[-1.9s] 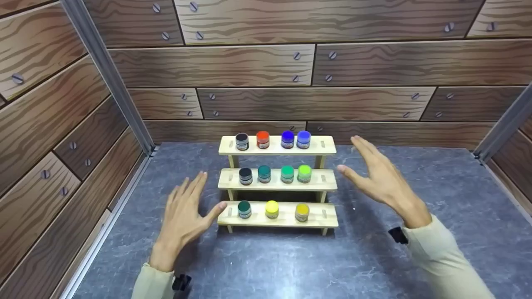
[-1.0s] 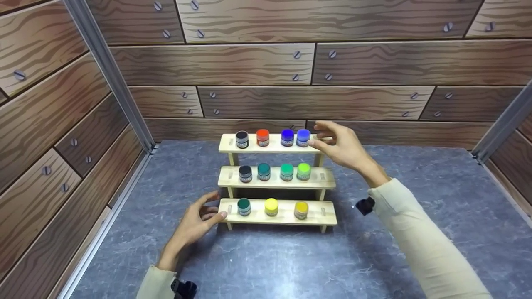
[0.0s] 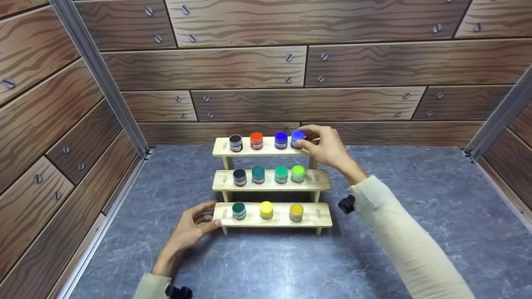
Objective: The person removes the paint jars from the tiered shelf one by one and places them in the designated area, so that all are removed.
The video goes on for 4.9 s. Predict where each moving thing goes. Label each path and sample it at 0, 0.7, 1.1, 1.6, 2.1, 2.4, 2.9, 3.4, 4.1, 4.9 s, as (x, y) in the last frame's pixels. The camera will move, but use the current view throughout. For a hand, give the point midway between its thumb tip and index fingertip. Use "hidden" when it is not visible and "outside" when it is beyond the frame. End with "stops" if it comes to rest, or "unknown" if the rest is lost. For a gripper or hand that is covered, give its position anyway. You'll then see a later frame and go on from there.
light blue paint jar: (298, 139) (324, 134) (339, 139) (341, 157) (341, 177) (340, 180) stops
right hand: (304, 141) (329, 138) (344, 142) (347, 160) (348, 177) (347, 180) (346, 181) (351, 161) (332, 136) (288, 142)

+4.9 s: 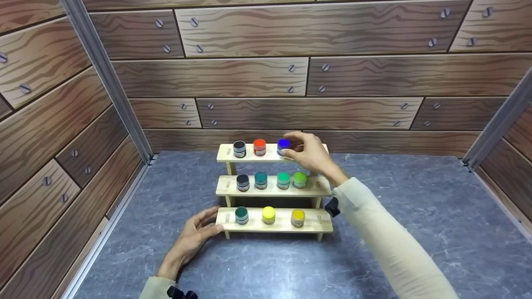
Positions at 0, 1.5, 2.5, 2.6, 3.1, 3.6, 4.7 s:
dark blue paint jar: (283, 147) (330, 143) (353, 167) (354, 170) (356, 179) (354, 188) (355, 189)
right hand: (290, 149) (334, 146) (356, 170) (357, 172) (359, 182) (357, 190) (347, 156)

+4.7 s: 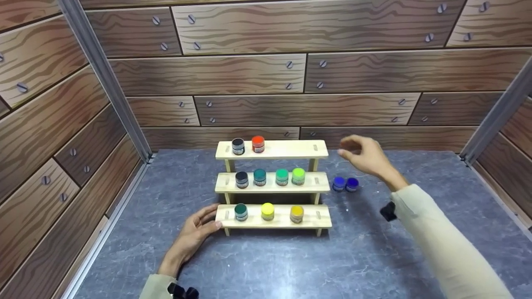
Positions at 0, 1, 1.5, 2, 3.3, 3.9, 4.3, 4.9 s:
red paint jar: (258, 144) (258, 144) (258, 144) (258, 144) (309, 134) (341, 137) (357, 145) (368, 163)
right hand: (345, 152) (286, 139) (266, 145) (266, 146) (315, 139) (346, 141) (361, 149) (371, 165)

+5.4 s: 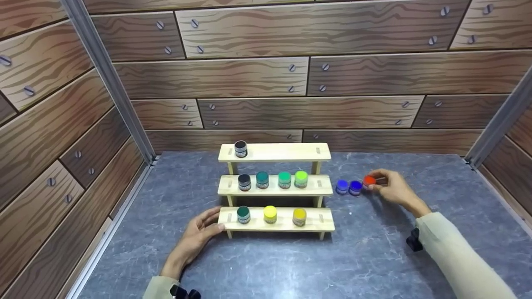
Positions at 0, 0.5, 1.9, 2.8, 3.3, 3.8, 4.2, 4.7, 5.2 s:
black paint jar: (240, 149) (240, 149) (240, 149) (240, 149) (240, 149) (241, 148) (242, 149) (262, 147) (287, 145)
right hand: (372, 184) (372, 188) (360, 157) (284, 142) (256, 148) (248, 151) (249, 151) (269, 150) (295, 147)

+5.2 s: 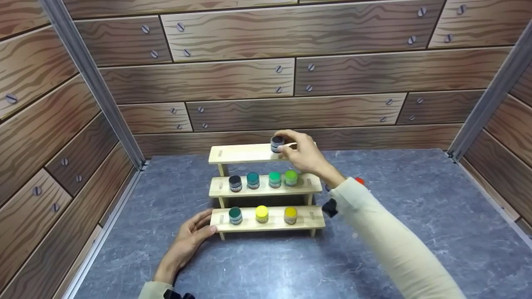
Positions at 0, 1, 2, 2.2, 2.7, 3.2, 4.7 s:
black paint jar: (277, 145) (331, 140) (371, 162) (374, 167) (372, 181) (371, 184) hidden
right hand: (284, 146) (336, 145) (375, 165) (377, 169) (376, 182) (375, 186) (334, 169)

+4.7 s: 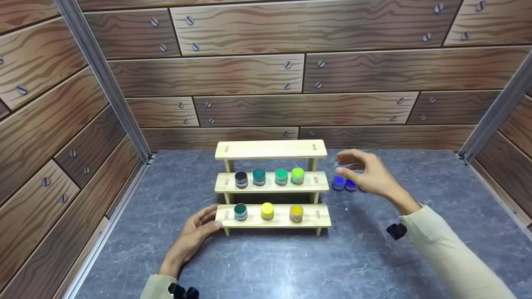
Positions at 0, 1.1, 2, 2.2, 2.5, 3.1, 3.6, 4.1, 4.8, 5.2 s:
lime green paint jar: (298, 175) (298, 175) (299, 175) (305, 175) (317, 174) (332, 175) (337, 179) (340, 193) stops
right hand: (341, 167) (304, 177) (304, 180) (310, 179) (322, 177) (337, 178) (342, 181) (346, 195) (349, 195) (345, 182)

